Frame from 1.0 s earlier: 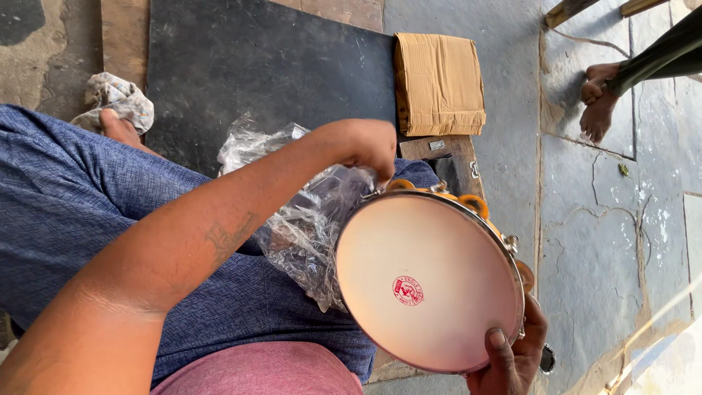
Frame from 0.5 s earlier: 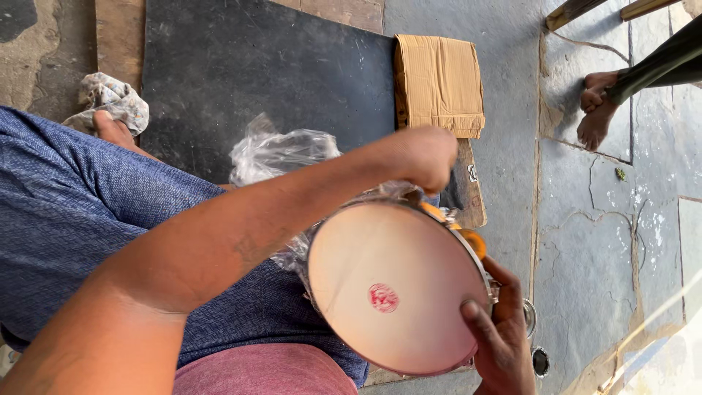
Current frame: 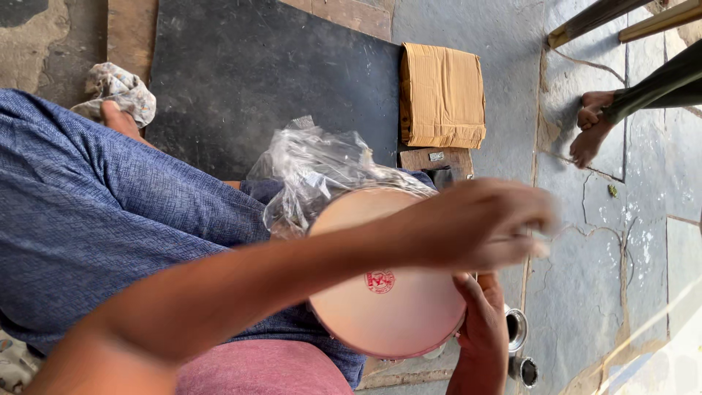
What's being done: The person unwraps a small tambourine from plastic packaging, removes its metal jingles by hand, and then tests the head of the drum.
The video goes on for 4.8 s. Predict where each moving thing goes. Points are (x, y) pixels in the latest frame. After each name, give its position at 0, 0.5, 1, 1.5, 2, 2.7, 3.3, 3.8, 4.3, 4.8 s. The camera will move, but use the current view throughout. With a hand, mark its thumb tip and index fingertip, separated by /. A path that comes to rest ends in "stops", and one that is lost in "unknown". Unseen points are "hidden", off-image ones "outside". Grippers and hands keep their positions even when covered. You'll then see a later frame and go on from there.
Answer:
orange-rimmed tambourine with white head: (386, 274) (420, 260) (415, 256) (394, 243) (378, 214) (321, 145) (311, 148) (343, 142) (338, 130) (313, 141)
clear plastic bag: (318, 176) (365, 185) (349, 188) (340, 180) (310, 160) (300, 102) (316, 106) (337, 116) (354, 176) (332, 171)
left hand: (531, 254)/(532, 237) (357, 290)/(360, 278) (337, 318)/(358, 310) (306, 288)/(309, 282) (299, 267)/(294, 263) (332, 215)/(317, 161) (397, 205)/(396, 209) (306, 239)/(312, 218) (341, 323)/(346, 300) (422, 291)/(433, 278)
right hand: (460, 272)/(464, 239) (491, 288)/(475, 271) (480, 285)/(463, 271) (464, 275)/(447, 263) (450, 249)/(432, 232) (374, 192)/(386, 171) (348, 206)/(358, 185) (410, 206)/(394, 182) (381, 200)/(378, 184) (349, 224)/(356, 203)

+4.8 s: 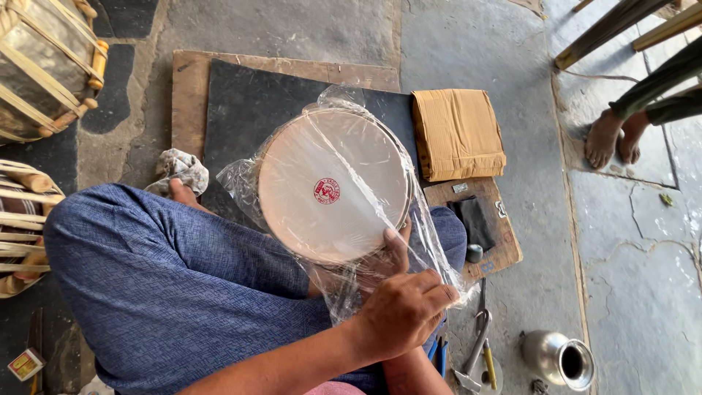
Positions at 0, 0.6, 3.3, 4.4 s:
orange-rimmed tambourine with white head: (333, 187) (331, 204) hidden (331, 239)
clear plastic bag: (346, 208) (357, 227) hidden (339, 238)
left hand: (443, 309)/(452, 295) (408, 277)/(408, 213) unknown
right hand: (374, 256)/(379, 237) (371, 261)/(380, 222) (267, 207)/(261, 199) (409, 183)/(415, 174)

